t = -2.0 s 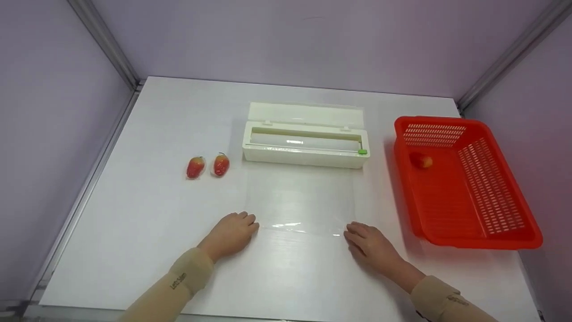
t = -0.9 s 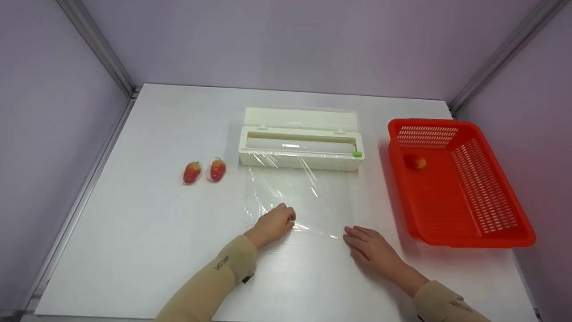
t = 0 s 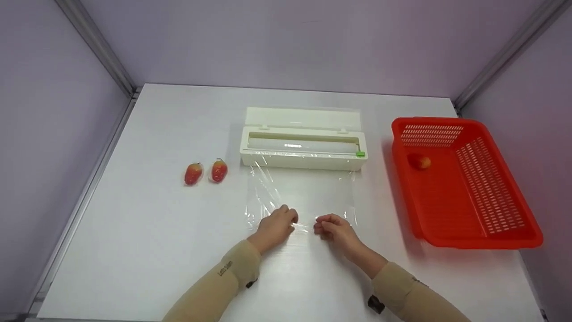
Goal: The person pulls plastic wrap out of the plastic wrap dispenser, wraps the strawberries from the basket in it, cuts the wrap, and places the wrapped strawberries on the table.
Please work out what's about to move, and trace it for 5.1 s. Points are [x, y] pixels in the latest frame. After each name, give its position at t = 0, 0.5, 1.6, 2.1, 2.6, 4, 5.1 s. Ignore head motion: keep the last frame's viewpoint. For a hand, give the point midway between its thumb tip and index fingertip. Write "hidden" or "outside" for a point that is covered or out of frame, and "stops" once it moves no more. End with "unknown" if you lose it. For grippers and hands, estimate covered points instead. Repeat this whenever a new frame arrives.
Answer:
red and yellow strawberry: [419, 162] [419, 162] [418, 153] hidden hidden [312, 151] [296, 187]
right hand: [320, 220] [367, 218] [414, 150] unknown

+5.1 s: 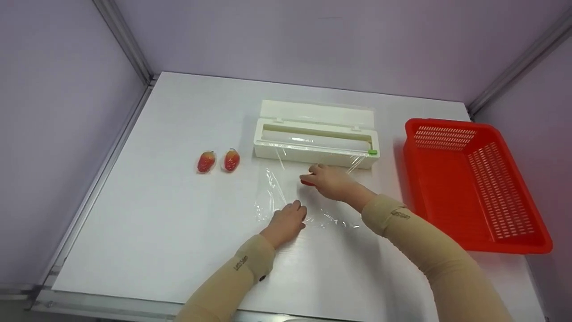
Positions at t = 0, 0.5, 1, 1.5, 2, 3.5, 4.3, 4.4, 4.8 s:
red and yellow strawberry: [307, 181] [308, 189] [308, 192] [310, 194] [308, 194] [316, 190] stops
clear plastic wrap sheet: [308, 193] [307, 193] [307, 189] [309, 186] [309, 183] [315, 182] stops
left hand: [304, 220] [303, 217] [302, 209] [302, 199] [302, 191] [318, 192] [323, 189] [322, 188] [320, 182]
right hand: [309, 180] [308, 189] [304, 197] [306, 197] [310, 190] [342, 199] [360, 191] [361, 192] [342, 188]

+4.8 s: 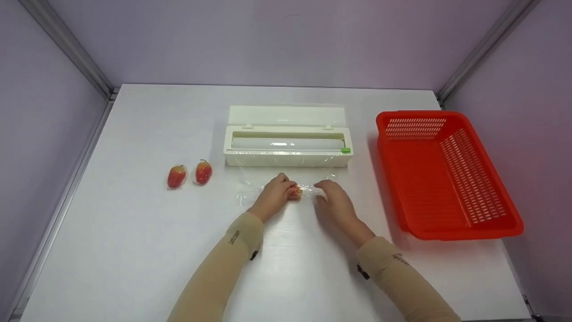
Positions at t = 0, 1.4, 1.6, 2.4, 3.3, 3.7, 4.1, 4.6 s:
red and yellow strawberry: [294, 192] [290, 181] [290, 181] [293, 177] stops
left hand: [296, 186] [240, 174] [256, 167] [293, 177] [295, 177] [293, 173] stops
right hand: [318, 189] [297, 179] [297, 178] [331, 180] [333, 170] [348, 161] [344, 144] [338, 151]

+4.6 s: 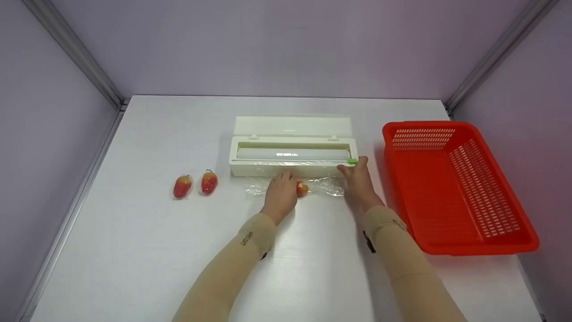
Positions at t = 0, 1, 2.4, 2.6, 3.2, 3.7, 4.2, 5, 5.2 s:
green sliding cutter: [351, 161] hidden hidden hidden hidden [233, 159] stops
right hand: [344, 162] [349, 160] [347, 162] [347, 162] [348, 162] [346, 162] [352, 163] [309, 200] [304, 198]

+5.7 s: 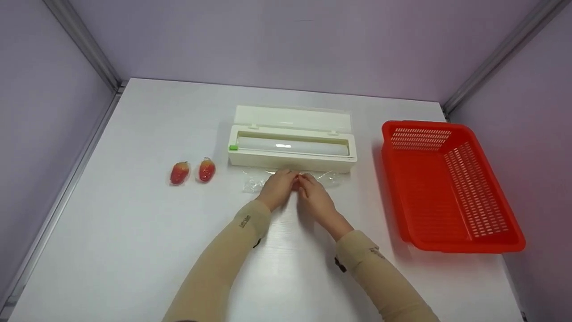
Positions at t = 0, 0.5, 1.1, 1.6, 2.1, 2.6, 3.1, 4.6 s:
red and yellow strawberry: [297, 182] [294, 180] [297, 183] [301, 197] [300, 212] [296, 232] [293, 228] [284, 237]
clear plastic wrap sheet: [297, 180] [295, 180] [297, 183] [299, 197] [298, 211] [296, 232] [293, 228] [285, 235]
left hand: [299, 175] [293, 173] [285, 183] [285, 191] [295, 217] [298, 226] [293, 225] [283, 238]
right hand: [300, 181] [299, 180] [300, 184] [303, 195] [301, 210] [300, 226] [300, 223] [286, 231]

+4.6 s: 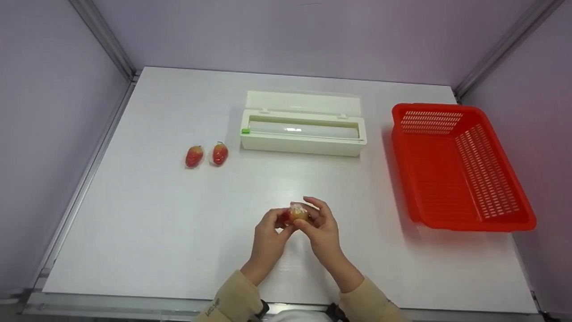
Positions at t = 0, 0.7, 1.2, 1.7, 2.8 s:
red and yellow strawberry: [296, 214] [242, 204] [203, 190] [203, 174] [205, 172]
clear plastic wrap sheet: [297, 212] [243, 203] [204, 189] [203, 174] [205, 172]
left hand: [295, 216] [244, 207] [206, 192] [203, 173] [204, 169]
right hand: [298, 209] [244, 201] [211, 188] [211, 174] [218, 171]

